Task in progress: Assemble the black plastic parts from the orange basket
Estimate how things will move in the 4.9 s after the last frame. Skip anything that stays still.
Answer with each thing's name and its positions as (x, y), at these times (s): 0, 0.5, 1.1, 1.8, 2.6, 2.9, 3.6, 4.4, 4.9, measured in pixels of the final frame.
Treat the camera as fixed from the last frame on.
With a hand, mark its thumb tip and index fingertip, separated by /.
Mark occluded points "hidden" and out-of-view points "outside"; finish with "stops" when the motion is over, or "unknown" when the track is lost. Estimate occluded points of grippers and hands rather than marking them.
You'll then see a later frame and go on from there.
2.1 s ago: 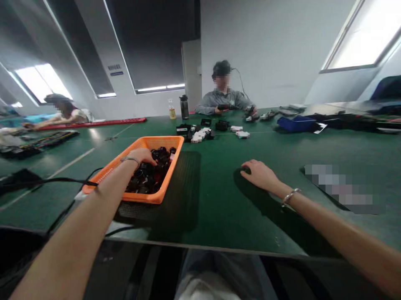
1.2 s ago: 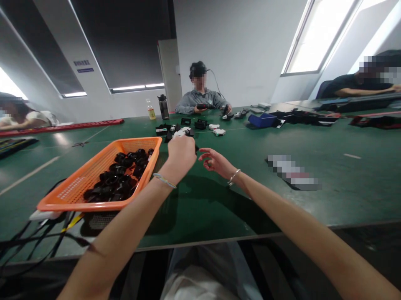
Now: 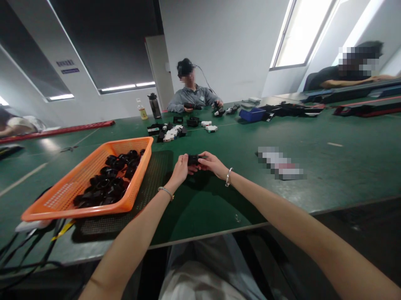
left hand: (186, 153)/(188, 158) (192, 158)/(191, 160) (194, 161)/(192, 158) (194, 167)/(193, 155) (192, 160)/(192, 161) (192, 160)/(192, 160) (192, 162)/(191, 159) stops

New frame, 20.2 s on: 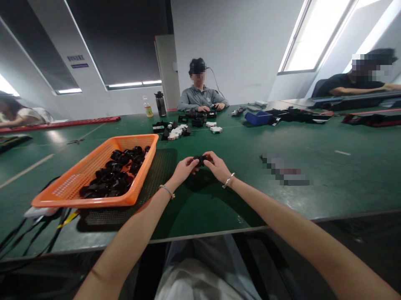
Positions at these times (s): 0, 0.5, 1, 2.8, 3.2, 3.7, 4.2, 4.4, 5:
left hand: (200, 160)/(199, 161) (208, 169)/(205, 164) (204, 161)/(204, 165) (194, 156)/(201, 169) (197, 157)/(200, 164) (195, 155)/(201, 168) (191, 157)/(199, 170) (195, 157)/(200, 165) (197, 157)/(202, 161)
right hand: (204, 161)/(203, 159) (211, 156)/(212, 162) (209, 158)/(210, 165) (206, 160)/(203, 162) (208, 157)/(207, 162) (207, 157)/(205, 162) (205, 159)/(202, 162) (208, 157)/(205, 163) (208, 156)/(207, 163)

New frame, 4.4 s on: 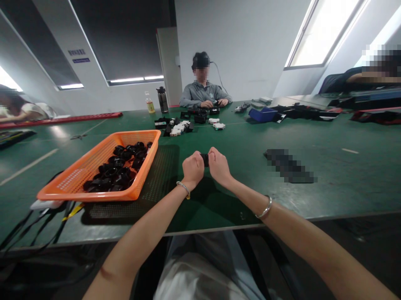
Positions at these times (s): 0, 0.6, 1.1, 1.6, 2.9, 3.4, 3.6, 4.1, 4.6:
black plastic threaded part: (206, 159) (207, 159) (206, 160) (239, 140) (245, 144) stops
left hand: (197, 153)/(202, 161) (200, 153)/(204, 158) (196, 150)/(204, 160) (197, 153)/(199, 160) (204, 159)/(203, 161) (206, 162)/(203, 161) (205, 162)/(202, 159) (135, 141)/(135, 143) (135, 163)/(137, 164)
right hand: (211, 153)/(208, 159) (211, 153)/(209, 160) (210, 151)/(207, 156) (242, 140)/(243, 139) (241, 147)/(246, 141) (238, 149)/(246, 142) (238, 143)/(246, 136) (221, 156)/(218, 155) (222, 156)/(218, 156)

